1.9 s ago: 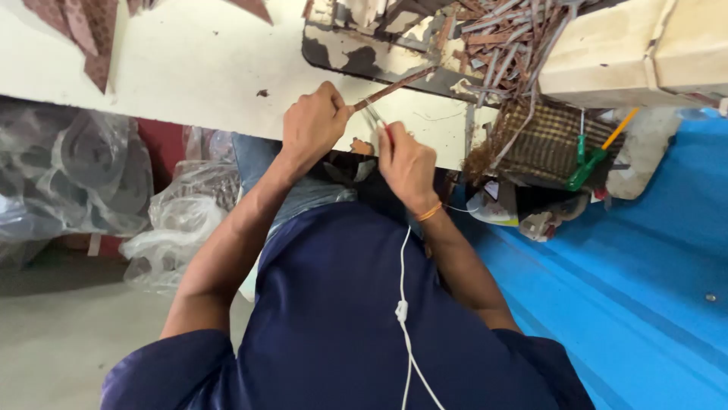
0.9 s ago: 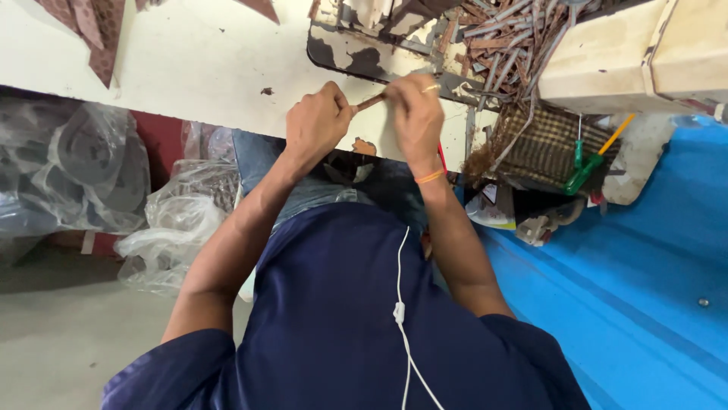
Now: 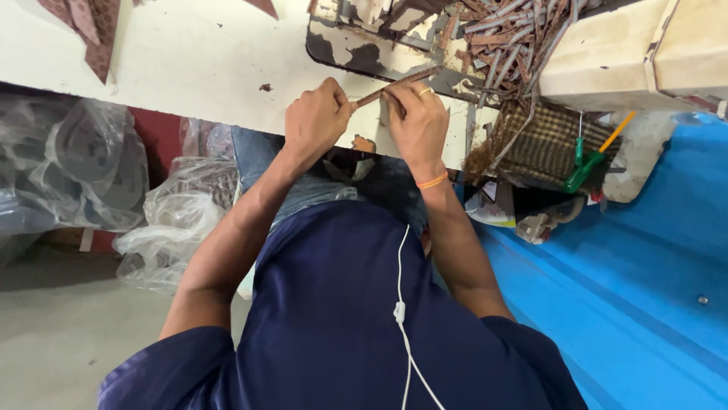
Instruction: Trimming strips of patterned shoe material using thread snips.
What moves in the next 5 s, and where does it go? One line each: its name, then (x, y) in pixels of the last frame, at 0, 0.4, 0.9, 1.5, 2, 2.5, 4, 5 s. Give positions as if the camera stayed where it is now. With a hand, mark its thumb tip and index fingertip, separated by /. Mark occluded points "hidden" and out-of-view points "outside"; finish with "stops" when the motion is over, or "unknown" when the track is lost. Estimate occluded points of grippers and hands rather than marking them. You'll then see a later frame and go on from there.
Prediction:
narrow folded brown strip: (389, 88) (376, 92) (377, 88) (420, 92) (391, 80) (386, 100) (406, 100) (409, 112)
wide brown patterned strip: hidden hidden hidden hidden (383, 121) (427, 139) (411, 117) (412, 146)
left hand: (354, 102)/(338, 104) (354, 101)/(339, 101) (371, 126)/(364, 121) outside (353, 88)/(358, 85) (384, 94)/(385, 87) (394, 136)/(401, 123) (393, 129)/(394, 124)
right hand: (387, 95)/(390, 90) (383, 95)/(390, 93) (371, 97)/(374, 124) (417, 106)/(408, 93) (390, 108)/(384, 86) (386, 126)/(384, 99) (409, 114)/(413, 108) (418, 98)/(441, 89)

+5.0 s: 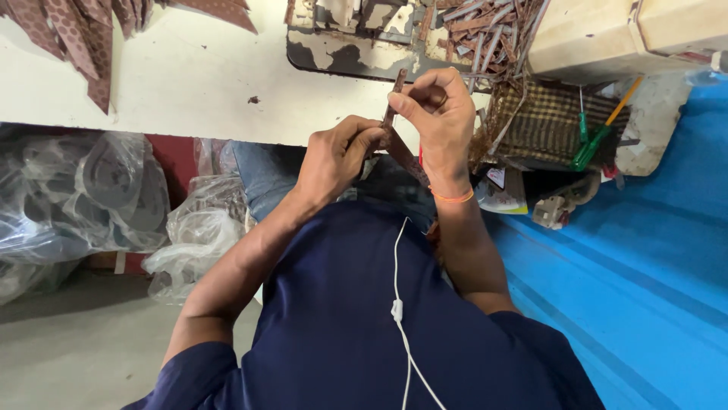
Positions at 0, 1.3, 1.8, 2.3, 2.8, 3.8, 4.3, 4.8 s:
red thread snips: (407, 160) (407, 160) (407, 160) (407, 160) (407, 160) (371, 154) (359, 95) (335, 98)
narrow folded brown strip: (389, 114) (375, 78) (363, 72) (373, 58) (373, 56) hidden hidden hidden
wide brown patterned strip: (398, 146) (395, 32) (387, 17) (401, 12) (407, 19) (409, 65) stops
stitched brown patterned strap piece: hidden hidden hidden hidden hidden (297, 42) (285, 67) hidden
left hand: (376, 132)/(378, 127) (391, 35)/outside outside outside/(354, 7) outside/(352, 10) (290, 55)/(286, 47) (264, 86)/(260, 81) outside
right hand: (395, 99)/(416, 87) (394, 78)/(410, 42) (385, 37)/outside (395, 14)/outside (402, 38)/outside (377, 137)/(359, 132) (369, 66)/(341, 79) (350, 108)/(358, 88)

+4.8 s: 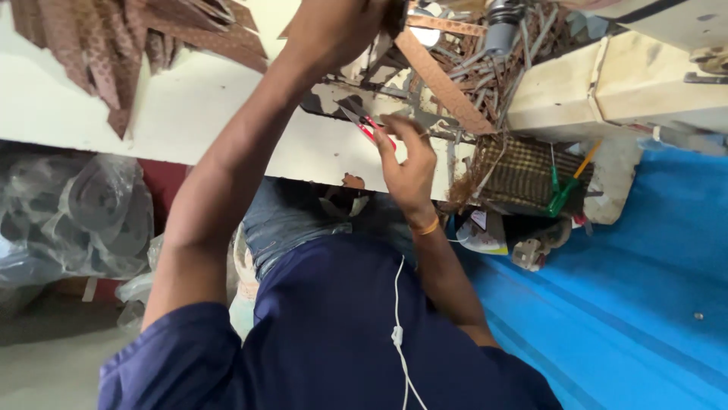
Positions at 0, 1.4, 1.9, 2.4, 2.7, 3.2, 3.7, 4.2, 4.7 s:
red thread snips: (367, 124) (404, 129) stops
wide brown patterned strip: (441, 82) (404, 49) (435, 48) hidden hidden hidden hidden hidden hidden
narrow folded brown strip: hidden hidden hidden hidden hidden (538, 62) (416, 138) (372, 129) (372, 151)
left hand: outside/(385, 7) (399, 52)/(396, 25) outside/(416, 16) (376, 17)/(389, 31) (396, 122)/(400, 125) (435, 130)/(441, 112) (417, 119)/(422, 117) (367, 112)/(366, 103) (364, 156)/(363, 152)
right hand: (377, 134)/(387, 117) (512, 91)/(528, 63) outside (530, 84)/(535, 73) (484, 57)/(495, 45) (550, 81)/(553, 67) (427, 171)/(427, 168) (396, 152)/(397, 140) (387, 146)/(386, 136)

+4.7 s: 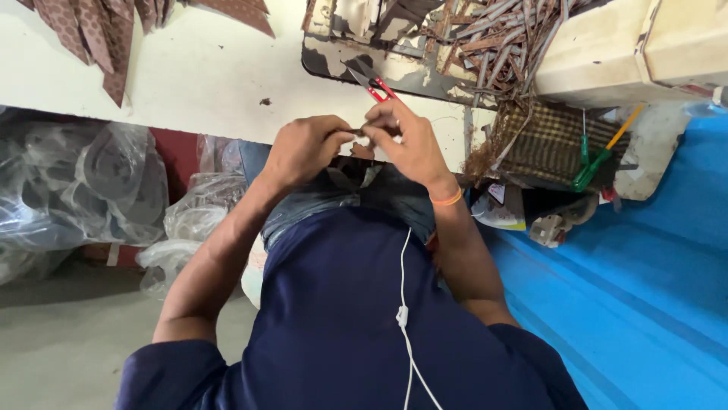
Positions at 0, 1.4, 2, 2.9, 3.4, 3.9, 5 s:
red thread snips: (372, 83) (369, 128) (393, 119) (415, 97) (428, 86) stops
narrow folded brown strip: (356, 132) (369, 101) (375, 100) (366, 96) (386, 93) (403, 92) (376, 123)
left hand: (348, 138)/(348, 133) (343, 115)/(330, 127) (343, 115)/(330, 129) (334, 115)/(323, 129) (211, 21)/(216, 27) unknown
right hand: (372, 127)/(371, 116) (380, 134)/(385, 130) (387, 134)/(389, 129) (414, 116)/(420, 110) (384, 121)/(381, 113) (404, 119)/(399, 113) (390, 162)/(382, 151)

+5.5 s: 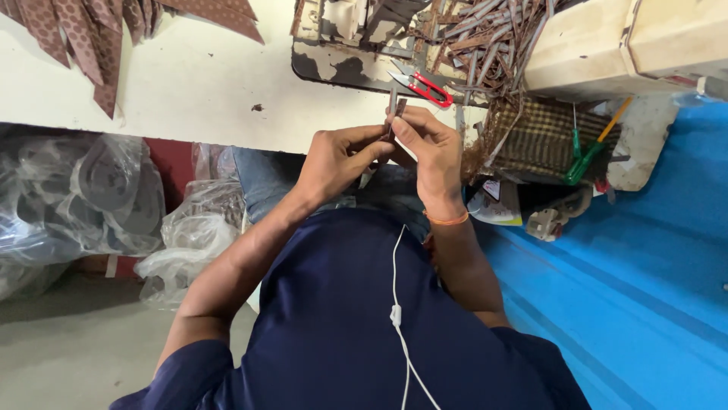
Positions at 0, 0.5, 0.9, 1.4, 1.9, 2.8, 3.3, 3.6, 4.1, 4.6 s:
red thread snips: (423, 87) (423, 87) (423, 87) (423, 87) (423, 87) (423, 87) (423, 87) (423, 87) (415, 126) (369, 86)
narrow folded brown strip: (391, 112) (387, 131) (396, 122) (380, 96) (379, 87) (381, 67) (376, 96) hidden hidden hidden
wide brown patterned strip: (398, 128) (401, 157) (408, 160) (392, 102) (421, 60) (417, 19) (420, 61) stops
left hand: (386, 147)/(389, 130) (382, 146)/(380, 136) (389, 150)/(379, 142) (379, 134)/(370, 123) (401, 42)/(385, 19) (387, 9)/(363, 10) (378, 28)/outside (392, 49)/(375, 1) (316, 11)/(315, 9) (322, 70)/(319, 61)
right hand: (398, 125)/(392, 117) (396, 125)/(402, 114) (399, 114)/(419, 100) (392, 131)/(400, 110) (397, 75)/(415, 26) (403, 30)/outside (454, 51)/(469, 26) (417, 109)/(426, 91) (426, 121)/(416, 122) (380, 80)/(362, 102)

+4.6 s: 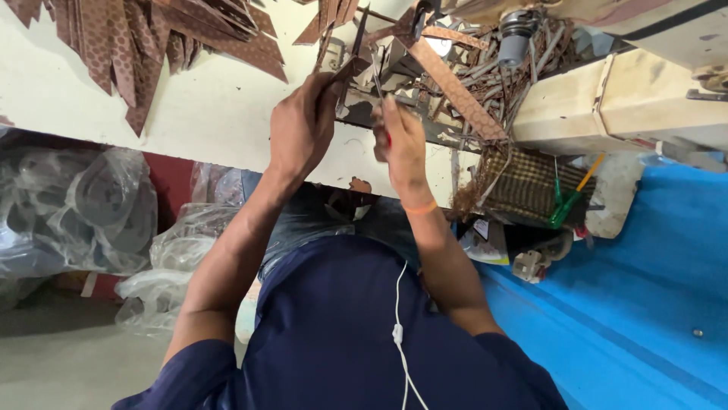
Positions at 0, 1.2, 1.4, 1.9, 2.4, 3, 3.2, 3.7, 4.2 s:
red thread snips: (381, 105) (389, 103) (385, 107) (407, 102) stops
wide brown patterned strip: (455, 89) (455, 89) (448, 5) outside (442, 26) hidden hidden hidden hidden
left hand: (337, 87)/(335, 79) outside/(393, 6) (389, 31)/(401, 24) (403, 33)/outside outside (362, 53)/(368, 66) (367, 97)/(366, 99) (365, 95)/(363, 97) (382, 89)/(385, 114)
right hand: (390, 100)/(372, 120) (385, 120)/(398, 108) (377, 119)/(390, 102) (384, 118)/(388, 108) outside (536, 94)/(543, 85) (475, 18)/(477, 12) (493, 30)/(499, 26) (402, 125)/(395, 119)

